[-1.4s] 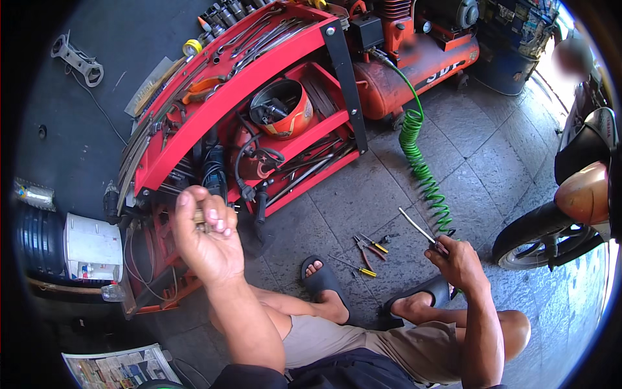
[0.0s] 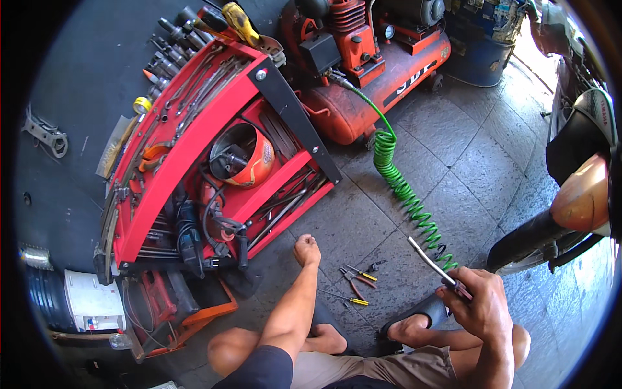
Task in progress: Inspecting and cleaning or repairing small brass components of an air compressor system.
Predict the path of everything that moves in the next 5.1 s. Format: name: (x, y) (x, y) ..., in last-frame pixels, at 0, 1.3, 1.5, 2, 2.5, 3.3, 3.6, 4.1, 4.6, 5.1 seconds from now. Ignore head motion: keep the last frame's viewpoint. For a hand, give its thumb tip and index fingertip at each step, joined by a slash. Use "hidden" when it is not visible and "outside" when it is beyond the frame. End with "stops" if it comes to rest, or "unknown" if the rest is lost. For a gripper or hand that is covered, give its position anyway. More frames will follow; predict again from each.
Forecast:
air blow gun with long metal nozzle: (455, 285) (452, 259) (434, 275) (438, 270) (427, 325) (391, 341) (389, 340) (387, 333) stops
green coiled air hose: (399, 188) (408, 184) (412, 187) (438, 197) (456, 202) (446, 190) (444, 186) (439, 185) (445, 188) (439, 188)
small brass valve fitting: hidden (339, 227) (362, 209) (352, 201) (270, 275) (266, 272) (265, 270) (272, 277) (294, 280) (293, 284)
left hand: (312, 237)/(310, 235) (341, 230)/(344, 219) (365, 215)/(369, 196) (361, 217)/(350, 181) (297, 282)/(261, 251) (284, 278)/(262, 250) (283, 280)/(263, 246) (286, 278)/(280, 251) (293, 278)/(297, 258) (289, 285)/(298, 262)
right hand: (441, 294)/(452, 284) (437, 270)/(453, 266) (426, 284)/(442, 281) (435, 285)/(450, 269) (419, 340)/(434, 318) (398, 348)/(409, 330) (396, 345)/(407, 330) (393, 341)/(404, 325) (390, 342)/(403, 328) (387, 341)/(401, 329)

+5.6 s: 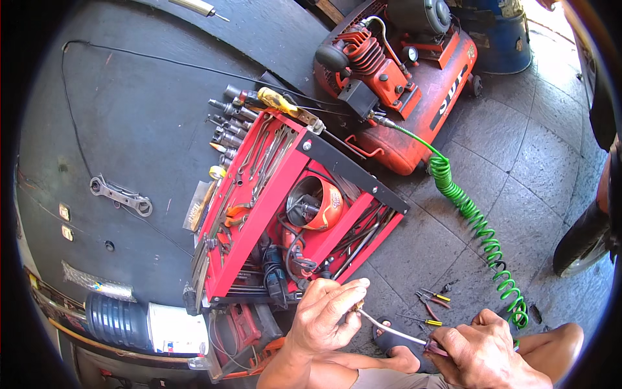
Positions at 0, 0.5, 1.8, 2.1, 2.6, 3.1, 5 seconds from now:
air blow gun with long metal nozzle: (429, 344) (423, 346) (413, 301) (390, 249) outside outside hidden
green coiled air hose: (468, 211) (469, 214) (449, 197) (462, 204) (500, 160) (394, 59) (409, 84)
left hand: (351, 306)/(362, 289) (344, 293)/(363, 285) (361, 302)/(406, 288) (300, 252)/(337, 260) (247, 181)/(251, 184) (254, 188)/(260, 195) (265, 220)/(284, 222)
right hand: (432, 353)/(442, 339) (424, 359)/(431, 342) (421, 317)/(419, 288) (427, 301)/(438, 273) outside outside (334, 80)/(359, 102)

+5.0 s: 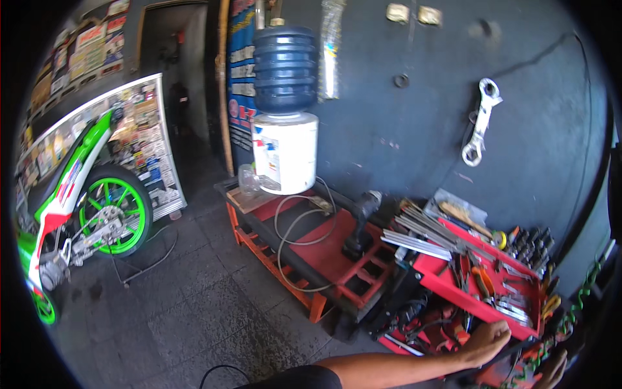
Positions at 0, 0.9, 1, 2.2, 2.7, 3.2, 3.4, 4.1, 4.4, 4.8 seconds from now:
small brass valve fitting: hidden (440, 354) (442, 352) hidden hidden hidden hidden hidden hidden (444, 334)
left hand: (509, 330)/(502, 337) (448, 330)/(450, 347) (449, 332)/(449, 348) (440, 316)/(435, 321) (439, 336)/(433, 340) (442, 336)/(437, 339) (437, 332)/(433, 337) (438, 324)/(424, 328) (446, 328)/(432, 333) (447, 335)/(445, 326)
right hand: (561, 353)/(550, 363) outside outside outside (504, 363)/(515, 362) (513, 342)/(520, 350) (515, 343)/(521, 354) (518, 336)/(530, 336) (523, 338)/(528, 334) (507, 372)/(509, 369)

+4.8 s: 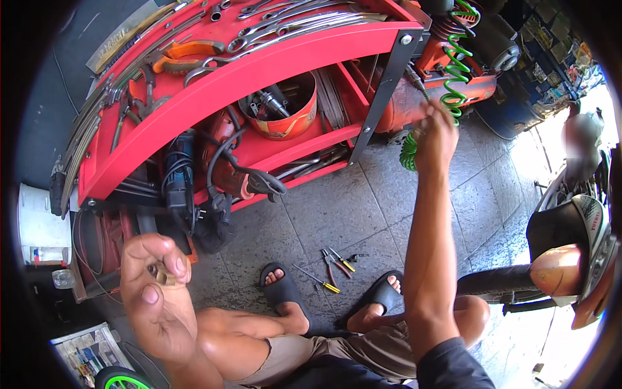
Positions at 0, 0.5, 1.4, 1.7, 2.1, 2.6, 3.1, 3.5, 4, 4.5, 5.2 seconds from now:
small brass valve fitting: (158, 273) (158, 270) (267, 284) (268, 289) (280, 294) (270, 291) (270, 291) (270, 297) (270, 285) (273, 277) hidden
left hand: (149, 290)/(161, 239) (177, 282)/(167, 238) (269, 292)/(278, 267) (274, 295)/(281, 269) (280, 296)/(285, 271) (278, 299)/(280, 270) (275, 294)/(279, 268) (276, 302)/(281, 273) (276, 293)/(283, 257) (276, 279)/(270, 237) (323, 244)/(324, 238)
right hand: (426, 110)/(425, 102) (347, 239)/(348, 235) (340, 214)/(342, 213) (335, 225)/(328, 219) (333, 289)/(321, 272) (323, 302)/(317, 285) (311, 311)/(308, 294) (305, 309)/(306, 292) (304, 291)/(298, 271) (304, 282)/(299, 264) (357, 247)/(360, 245)

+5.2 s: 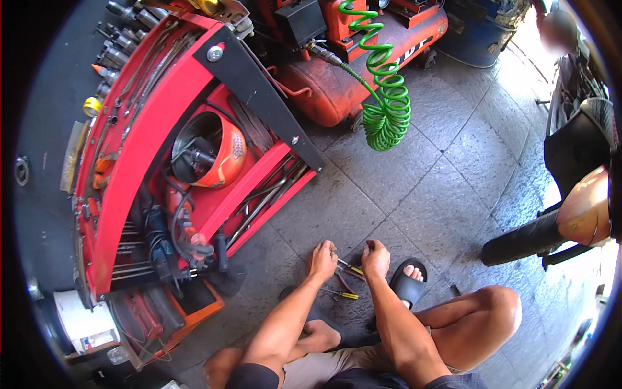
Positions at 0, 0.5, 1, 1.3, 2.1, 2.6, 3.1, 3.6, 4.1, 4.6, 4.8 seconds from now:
left hand: (331, 254)/(331, 247) (342, 267)/(334, 259) (225, 325)/(235, 319) outside outside outside (96, 320)/(101, 320) (78, 281)/(77, 263) (81, 277)/(87, 268) (64, 264)/(74, 266) (66, 266)/(74, 267)
right hand: (367, 246)/(370, 243) (384, 234)/(388, 228) (440, 195)/(452, 211) (384, 152)/(390, 156) (159, 320)/(178, 312) (79, 186)/(93, 173) (65, 243)/(72, 239) (73, 259)/(78, 255) (65, 295)/(63, 268) (102, 325)/(111, 325) (101, 331)/(111, 327)

